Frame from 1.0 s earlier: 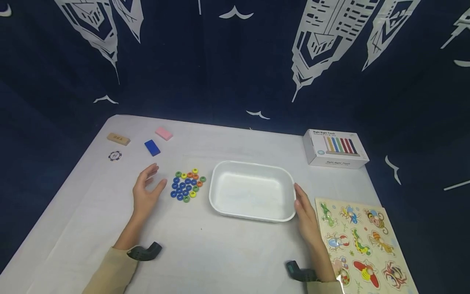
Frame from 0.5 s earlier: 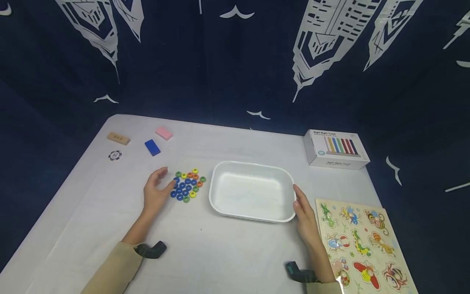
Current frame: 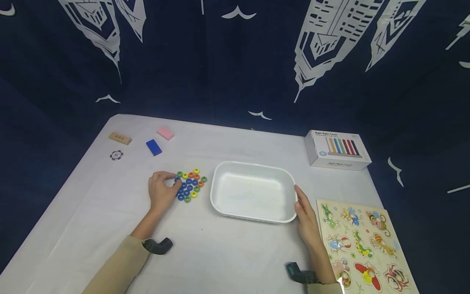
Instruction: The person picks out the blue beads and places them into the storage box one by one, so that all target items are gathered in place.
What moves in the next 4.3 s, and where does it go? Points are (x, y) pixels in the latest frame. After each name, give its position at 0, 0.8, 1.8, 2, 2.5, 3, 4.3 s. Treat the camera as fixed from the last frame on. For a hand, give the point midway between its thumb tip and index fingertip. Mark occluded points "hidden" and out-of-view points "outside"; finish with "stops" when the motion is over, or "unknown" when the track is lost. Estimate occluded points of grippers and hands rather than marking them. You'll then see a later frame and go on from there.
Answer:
blue bead: (178, 180) (228, 170) (279, 197) stops
blue bead: (176, 186) (176, 186) (176, 186) (176, 186) (176, 186) (176, 186) (187, 169)
left hand: (183, 178) (234, 170) (285, 197) (285, 197) (247, 183) (172, 174) (193, 168)

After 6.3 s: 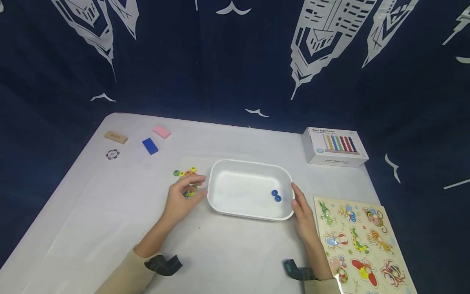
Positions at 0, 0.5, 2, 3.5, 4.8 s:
blue bead: (171, 193) (171, 193) (251, 178) (273, 191) (273, 191)
left hand: (212, 185) (166, 179) (256, 179) (222, 185) (181, 189)

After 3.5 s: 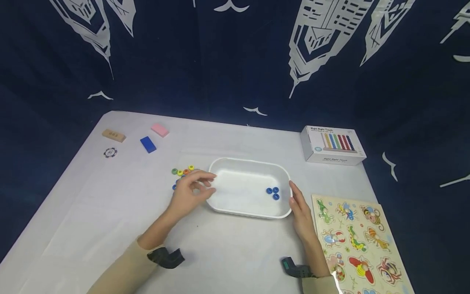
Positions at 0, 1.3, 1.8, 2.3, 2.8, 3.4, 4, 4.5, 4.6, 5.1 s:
blue bead: (175, 187) (176, 187) (190, 169) (258, 178) (266, 191) stops
blue bead: (177, 195) (177, 195) (177, 195) (177, 195) (177, 195) (177, 195) (177, 195) (178, 194) (178, 195) (195, 173)
left hand: (220, 183) (179, 187) (196, 170) (263, 179) (270, 192) (260, 191) (174, 184) (184, 194) (184, 195) (201, 175)

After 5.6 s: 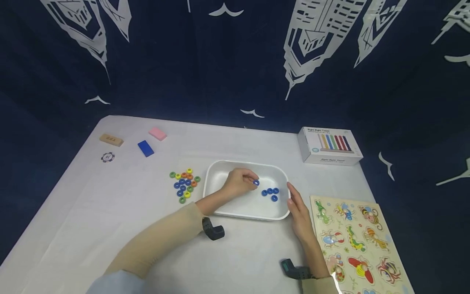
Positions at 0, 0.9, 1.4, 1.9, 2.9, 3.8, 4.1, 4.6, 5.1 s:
blue bead: (256, 182) (265, 189) stops
blue bead: (176, 185) (176, 185) (176, 185) (176, 185) (222, 171) (263, 192) stops
left hand: (261, 183) (268, 187) (191, 176) (178, 181) (227, 173) (267, 194) (269, 194) (213, 180) (179, 185)

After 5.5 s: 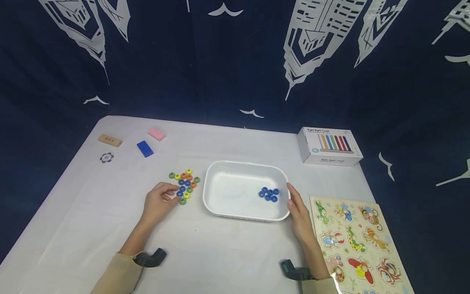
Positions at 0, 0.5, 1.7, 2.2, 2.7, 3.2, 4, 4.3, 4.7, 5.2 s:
blue bead: (179, 194) (183, 179) (260, 188) stops
blue bead: (182, 189) (182, 189) (182, 189) (182, 189) (182, 189) (182, 189) (194, 171) (234, 174) (252, 187) (257, 191)
left hand: (185, 193) (188, 180) (264, 188) (260, 188) (185, 174) (185, 186) (201, 173) (240, 175) (257, 188) (262, 191)

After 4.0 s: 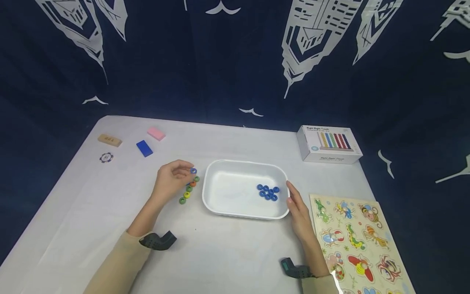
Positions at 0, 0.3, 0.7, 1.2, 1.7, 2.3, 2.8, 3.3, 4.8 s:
blue bead: (193, 171) (233, 173) (251, 186) (257, 190) stops
blue bead: (181, 181) (181, 181) (181, 181) (181, 181) (181, 181) (181, 181) (180, 181) (201, 164) (254, 187)
left hand: (200, 172) (239, 174) (257, 187) (261, 190) (216, 177) (182, 178) (185, 181) (208, 165) (250, 182)

